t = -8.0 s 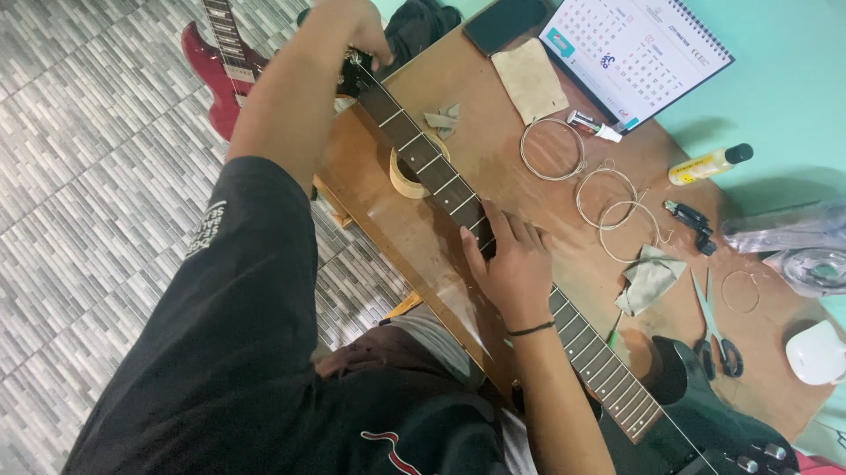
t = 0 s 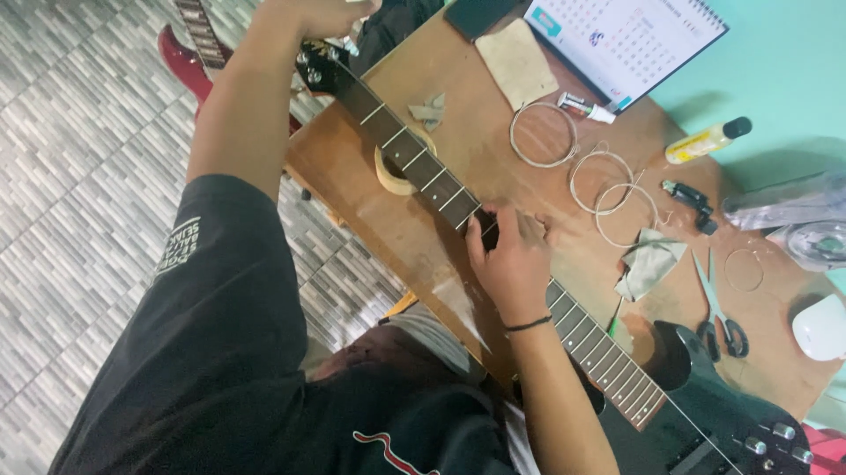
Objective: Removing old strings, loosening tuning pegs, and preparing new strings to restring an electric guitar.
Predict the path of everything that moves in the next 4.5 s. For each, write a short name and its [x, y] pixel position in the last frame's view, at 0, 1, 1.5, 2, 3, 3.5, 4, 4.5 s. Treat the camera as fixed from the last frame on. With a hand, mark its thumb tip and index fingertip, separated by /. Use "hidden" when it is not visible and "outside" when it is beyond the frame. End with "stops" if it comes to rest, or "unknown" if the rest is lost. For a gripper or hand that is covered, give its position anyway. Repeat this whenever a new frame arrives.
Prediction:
old steel guitar string: [500, 214] [515, 246] [519, 248] [518, 248] [524, 254] [525, 253] [529, 262] [531, 264]
right hand: [477, 219]/[488, 215] [360, 146]/[369, 99] [362, 138]/[368, 101] [366, 141]/[370, 100] [365, 142]/[368, 102] [365, 143]/[368, 102] [365, 145]/[372, 102] [367, 149]/[373, 107]

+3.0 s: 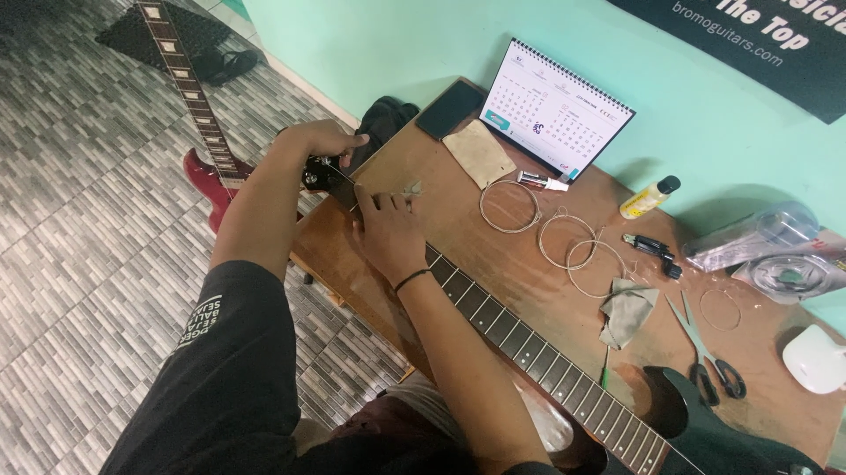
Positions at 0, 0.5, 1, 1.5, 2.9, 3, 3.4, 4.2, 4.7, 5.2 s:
old steel guitar string: [509, 309] [510, 308] [514, 316] [517, 318] [524, 325] [524, 324] [524, 326] [525, 325] [503, 307] [504, 308]
left hand: [370, 139]/[349, 169] [372, 135]/[341, 161] [375, 148]/[334, 150] [371, 134]/[345, 166] [366, 154]/[333, 158] [368, 149]/[337, 167] [364, 139]/[340, 160] [367, 157]/[346, 171] [374, 155]/[347, 173] [370, 140]/[339, 156]

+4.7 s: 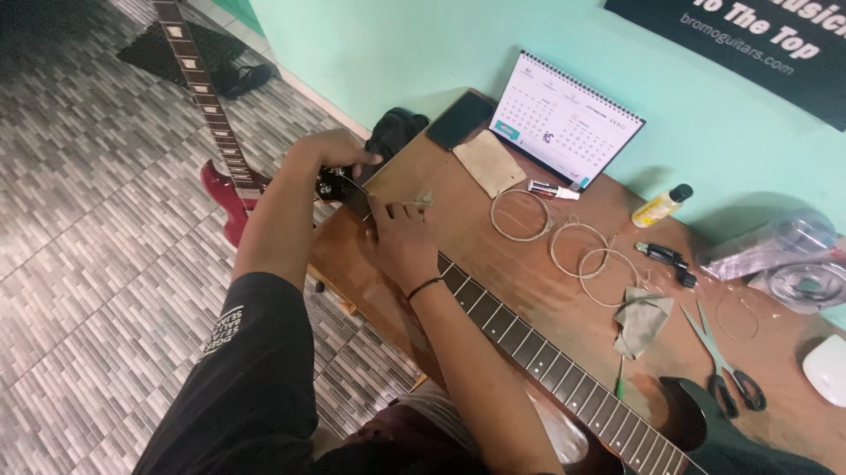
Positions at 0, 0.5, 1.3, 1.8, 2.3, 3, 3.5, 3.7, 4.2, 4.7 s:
old steel guitar string: [513, 313] [514, 314] [537, 334] [534, 328] [529, 325] [521, 317] stops
left hand: [384, 164]/[357, 181] [380, 149]/[350, 165] [388, 160]/[348, 178] [385, 158]/[350, 174] [384, 156]/[355, 177] [385, 150]/[362, 182] [374, 136]/[352, 163] [377, 149]/[352, 167] [374, 143]/[353, 162] [382, 151]/[358, 169]

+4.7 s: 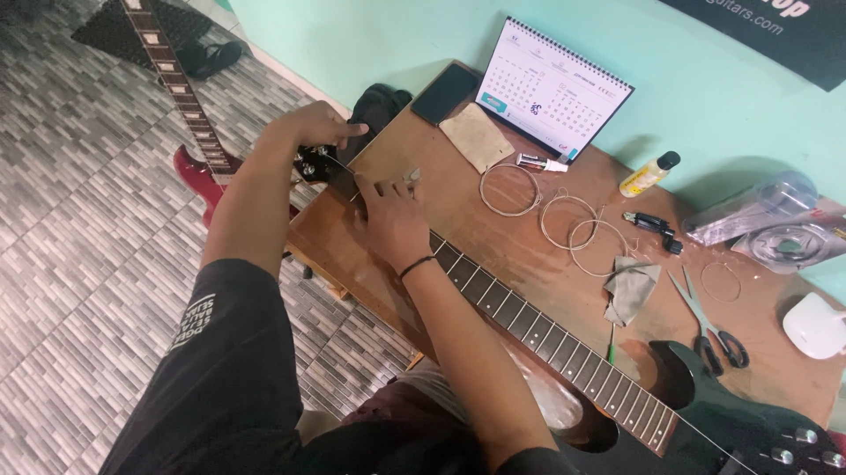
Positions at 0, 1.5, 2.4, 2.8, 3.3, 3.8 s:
left hand: [369, 131]/[345, 151] [363, 134]/[319, 131] [370, 127]/[322, 132] [370, 135]/[341, 157] [370, 137]/[339, 158] [368, 126]/[332, 141]

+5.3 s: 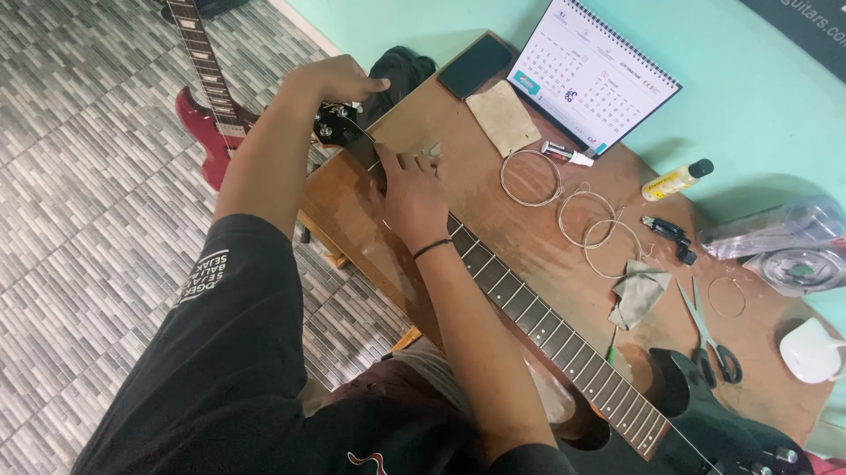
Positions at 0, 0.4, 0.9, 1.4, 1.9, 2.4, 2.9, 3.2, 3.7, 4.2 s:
left hand: [390, 85]/[348, 91] [396, 90]/[345, 91] [391, 93]/[366, 114] [395, 99]/[353, 126] [389, 68]/[365, 99] [337, 101]/[322, 106] [349, 93]/[338, 112] [352, 107]/[354, 116] [340, 108]/[340, 109] [392, 84]/[388, 79]
right hand: [375, 180]/[380, 149] [374, 181]/[380, 149] [374, 181]/[379, 150] [375, 179]/[381, 150] [375, 177]/[382, 147] [372, 179]/[380, 145] [368, 169]/[388, 144] [369, 175]/[388, 145] [369, 171]/[385, 145] [424, 148]/[413, 145]

